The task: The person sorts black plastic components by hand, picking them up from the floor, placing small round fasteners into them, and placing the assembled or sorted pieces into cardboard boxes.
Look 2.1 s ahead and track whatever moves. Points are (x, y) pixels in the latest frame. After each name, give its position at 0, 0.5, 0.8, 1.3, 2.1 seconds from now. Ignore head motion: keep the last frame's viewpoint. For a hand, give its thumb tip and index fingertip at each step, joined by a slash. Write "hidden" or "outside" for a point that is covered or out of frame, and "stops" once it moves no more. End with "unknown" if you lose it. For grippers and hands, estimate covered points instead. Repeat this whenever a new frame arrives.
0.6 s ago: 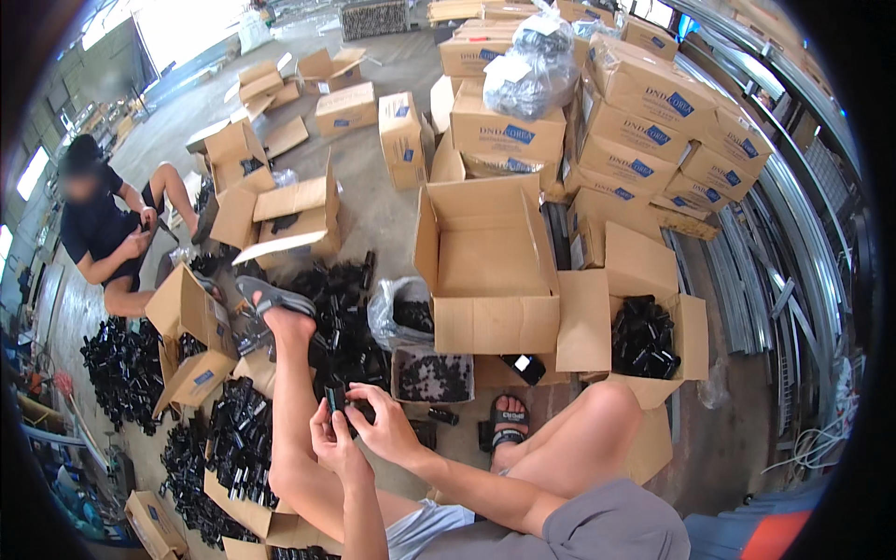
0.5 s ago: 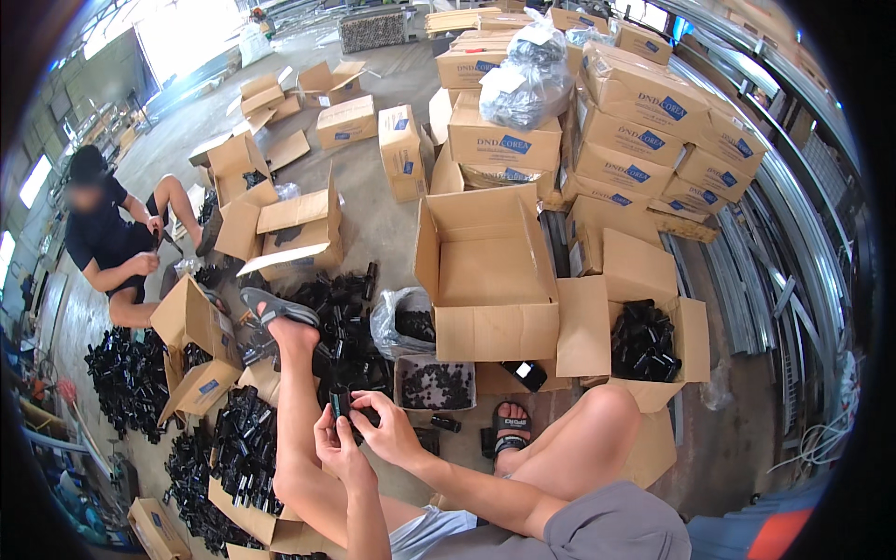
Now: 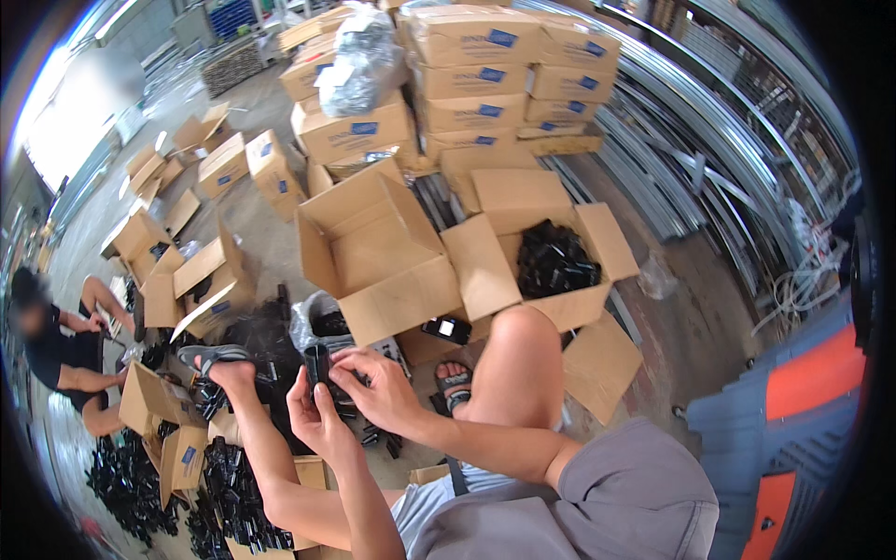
black plastic component: (318, 371) (485, 316) hidden hidden hidden
left hand: (321, 386)/(308, 370) (400, 400)/(355, 350) (334, 493)/(308, 455) (176, 430)/(182, 419) (226, 351)/(224, 358)
right hand: (338, 374)/(340, 368) (508, 296)/(478, 311) (519, 268)/(505, 277) (454, 243)/(453, 259) (367, 358)/(366, 358)

